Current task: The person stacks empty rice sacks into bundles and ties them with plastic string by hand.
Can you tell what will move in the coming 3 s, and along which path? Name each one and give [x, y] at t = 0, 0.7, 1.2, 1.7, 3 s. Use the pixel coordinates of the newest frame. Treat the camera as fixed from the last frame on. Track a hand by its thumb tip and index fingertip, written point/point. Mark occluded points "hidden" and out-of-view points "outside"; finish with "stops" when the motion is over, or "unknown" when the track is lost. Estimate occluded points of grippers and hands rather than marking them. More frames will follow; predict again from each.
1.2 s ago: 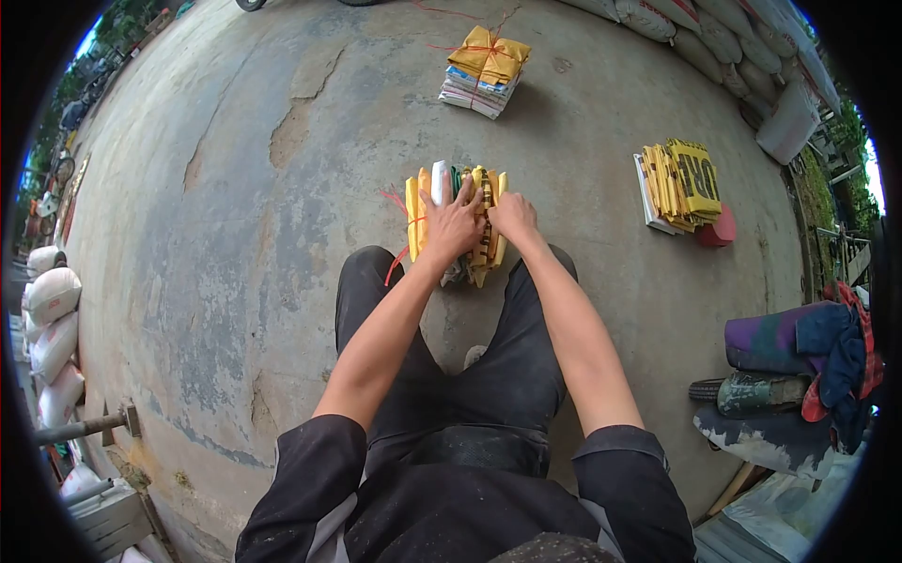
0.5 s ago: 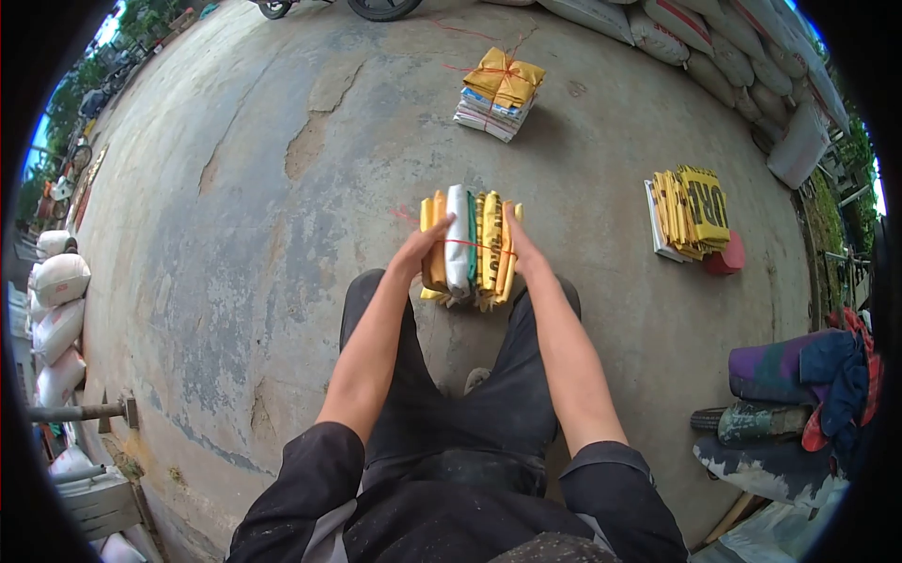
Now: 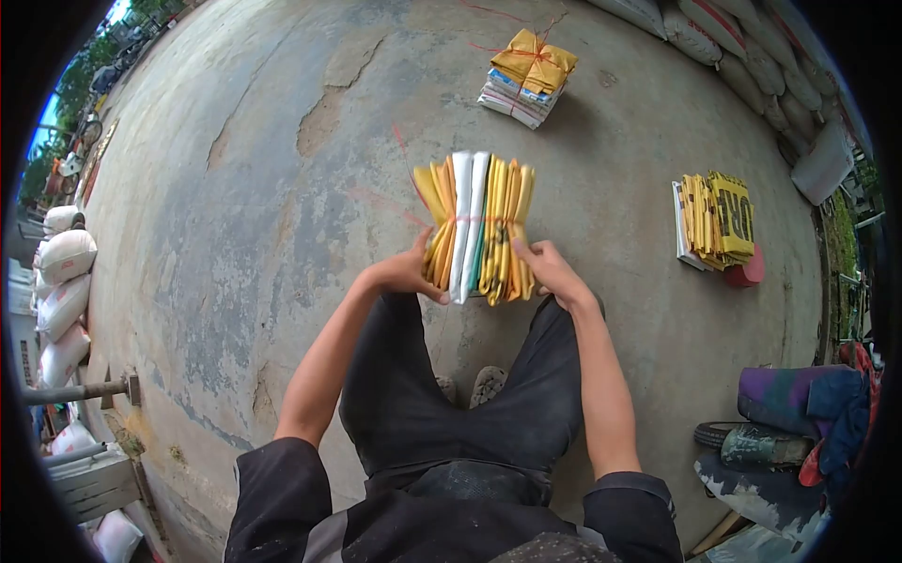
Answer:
bundle of folded yellow, white and green sacks tied with red string: [475, 227] [476, 230] [483, 229] [486, 227] [505, 228]
left hand: [444, 301]/[427, 226] [471, 197]/[423, 197] [484, 203]/[435, 199] [471, 200]/[453, 192] [503, 238]/[489, 220]
right hand: [515, 240]/[531, 255] [495, 191]/[523, 165] [489, 202]/[501, 176] [511, 186]/[506, 211] [541, 198]/[528, 215]

